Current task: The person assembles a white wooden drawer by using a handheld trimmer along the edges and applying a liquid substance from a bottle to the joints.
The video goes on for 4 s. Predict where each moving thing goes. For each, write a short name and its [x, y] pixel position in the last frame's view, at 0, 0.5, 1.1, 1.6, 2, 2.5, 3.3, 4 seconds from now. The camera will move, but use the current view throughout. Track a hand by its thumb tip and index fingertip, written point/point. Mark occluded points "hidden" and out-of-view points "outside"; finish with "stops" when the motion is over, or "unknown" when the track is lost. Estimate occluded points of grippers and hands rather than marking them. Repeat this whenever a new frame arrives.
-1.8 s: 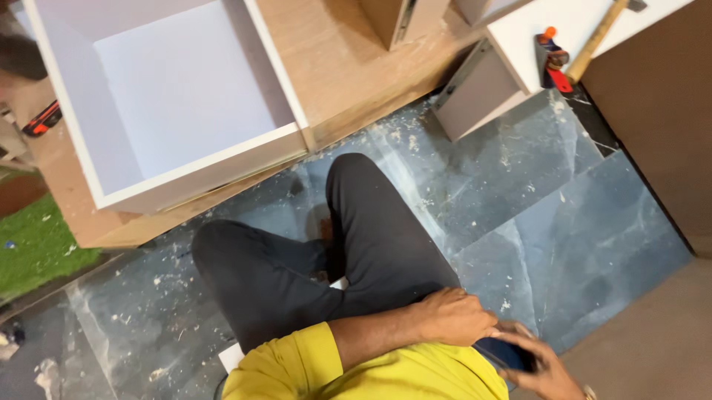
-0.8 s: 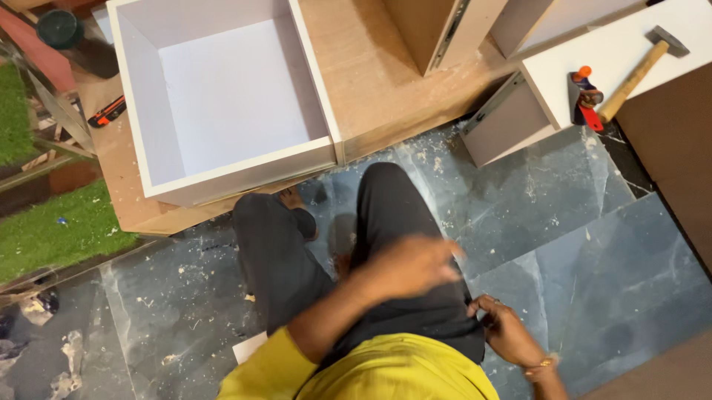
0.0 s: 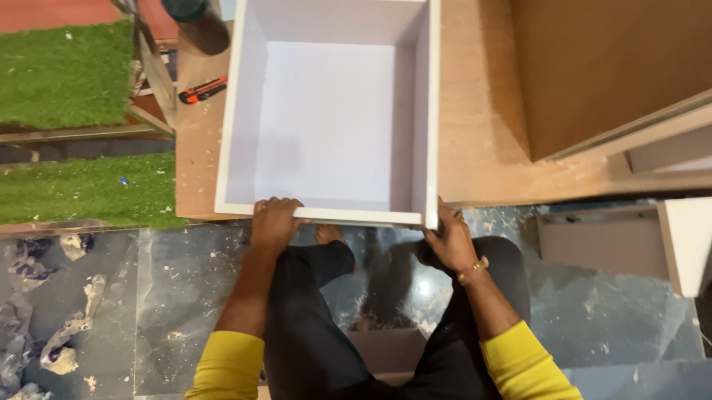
white wooden drawer: [332, 109] [311, 124] [318, 137] [354, 148] [320, 142] [296, 143] [294, 150] [296, 151]
small hand plane with orange knob: outside outside outside outside outside [482, 243] [420, 254] [415, 238]
left hand: [307, 220]/[299, 209] [295, 242]/[288, 229] [434, 234]/[400, 198] [424, 239]/[411, 195] [427, 245]/[413, 201] [400, 196]/[392, 166] [387, 203]/[390, 161] [388, 199]/[390, 159]
right hand: [425, 230]/[434, 194] [418, 240]/[421, 203] [475, 259]/[475, 241] outside [701, 275]/outside [471, 239]/[497, 207] [407, 256]/[418, 221] [406, 248]/[413, 211]

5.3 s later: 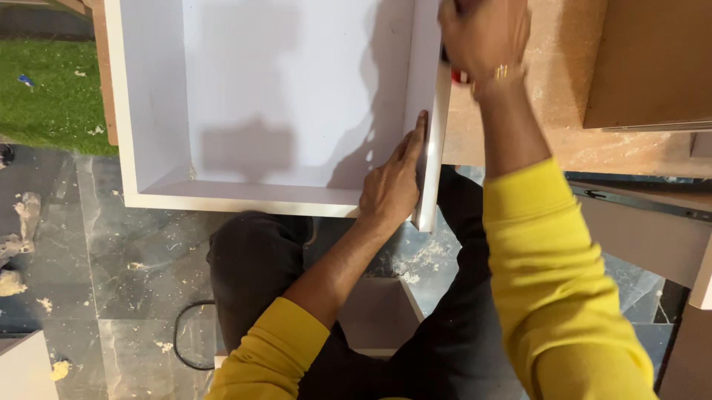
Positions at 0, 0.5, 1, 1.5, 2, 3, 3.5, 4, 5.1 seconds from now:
white wooden drawer: [278, 80] [284, 84] [279, 79] [284, 82] [282, 85] [282, 81] [285, 43] [292, 49] [287, 36]
small hand plane with orange knob: [459, 33] [435, 275] [461, 13] [439, 209] [461, 46] [440, 226] outside outside outside
right hand: [445, 17]/[462, 4] [420, 268]/[442, 227] [449, 5]/[456, 16] [426, 212]/[449, 170] [447, 47]/[462, 33] [427, 229]/[451, 186] outside [459, 3]/outside outside

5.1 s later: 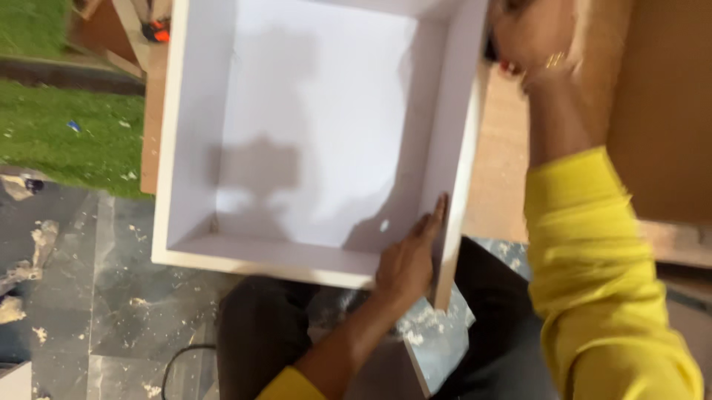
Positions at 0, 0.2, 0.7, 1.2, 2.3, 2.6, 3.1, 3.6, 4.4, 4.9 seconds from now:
white wooden drawer: [319, 120] [316, 130] [312, 118] [319, 122] [325, 114] [320, 122] [317, 127] [315, 146] [314, 146] [320, 118]
small hand plane with orange knob: [503, 28] [459, 235] [481, 123] [501, 25] [504, 8] [462, 291] [482, 135] [452, 360] [460, 297] [487, 92]
right hand: [494, 25]/[504, 6] [450, 233]/[475, 198] [473, 115]/[493, 79] [488, 26]/outside outside [447, 291]/[475, 254] [469, 127]/[492, 94] [436, 354]/[464, 318] [449, 292]/[474, 255] [477, 89]/[505, 52]

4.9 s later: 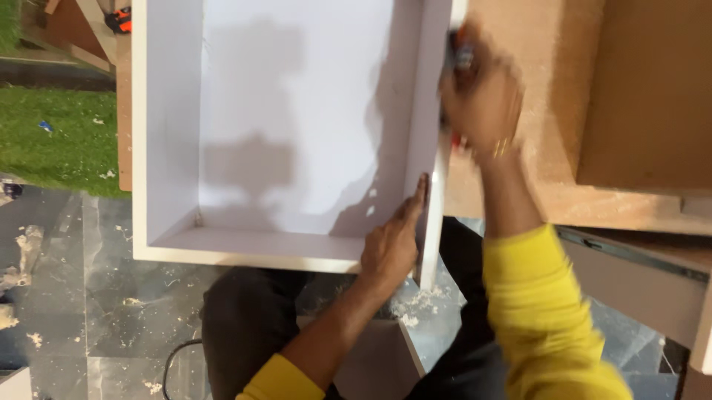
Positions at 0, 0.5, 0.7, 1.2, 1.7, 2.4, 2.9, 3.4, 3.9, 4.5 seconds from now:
white wooden drawer: [293, 113] [297, 111] [290, 125] [291, 108] [298, 111] [290, 131] [291, 142] [290, 139] [289, 136] [290, 144]
small hand plane with orange knob: [458, 78] [471, 18] [443, 277] [456, 83] [474, 10] [462, 109] [439, 331] [461, 127] [445, 206] [439, 336]
right hand: [449, 75]/[474, 35] [459, 48]/[473, 26] [430, 279]/[449, 244] [445, 84]/[469, 38] outside [452, 100]/[468, 67] [424, 324]/[448, 287] [450, 126]/[464, 96] [433, 197]/[458, 159] [424, 329]/[449, 294]

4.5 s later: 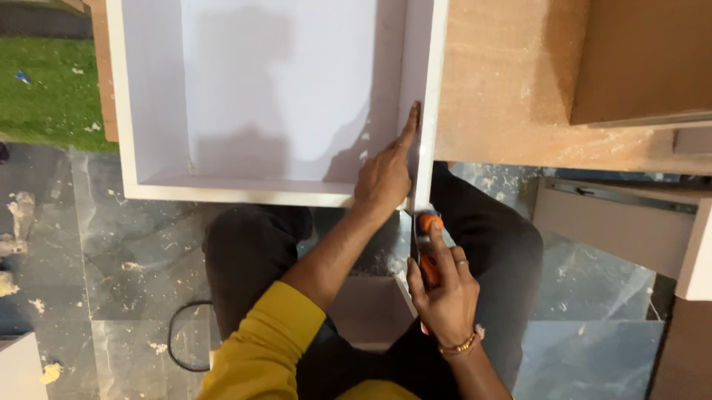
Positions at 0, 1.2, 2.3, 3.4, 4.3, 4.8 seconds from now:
small hand plane with orange knob: [428, 256] [444, 18] [426, 201] [431, 187] [436, 145] [427, 238]
right hand: [414, 252]/[437, 214] [433, 7]/outside [413, 203]/[434, 159] [419, 187]/[444, 141] [424, 149]/[448, 104] [416, 241]/[438, 202]

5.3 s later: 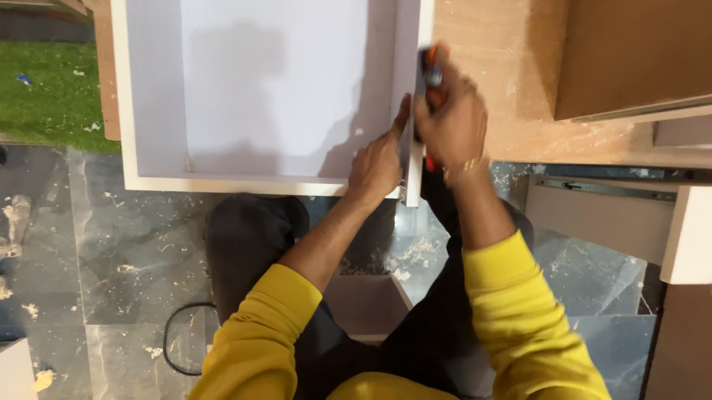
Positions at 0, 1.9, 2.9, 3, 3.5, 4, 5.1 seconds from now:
white wooden drawer: [270, 70] [278, 41] [287, 42] [284, 35] stops
small hand plane with orange knob: [431, 94] outside outside outside [439, 60] [441, 18] outside
right hand: [418, 93]/[443, 50] outside outside outside [430, 67]/[447, 20] unknown

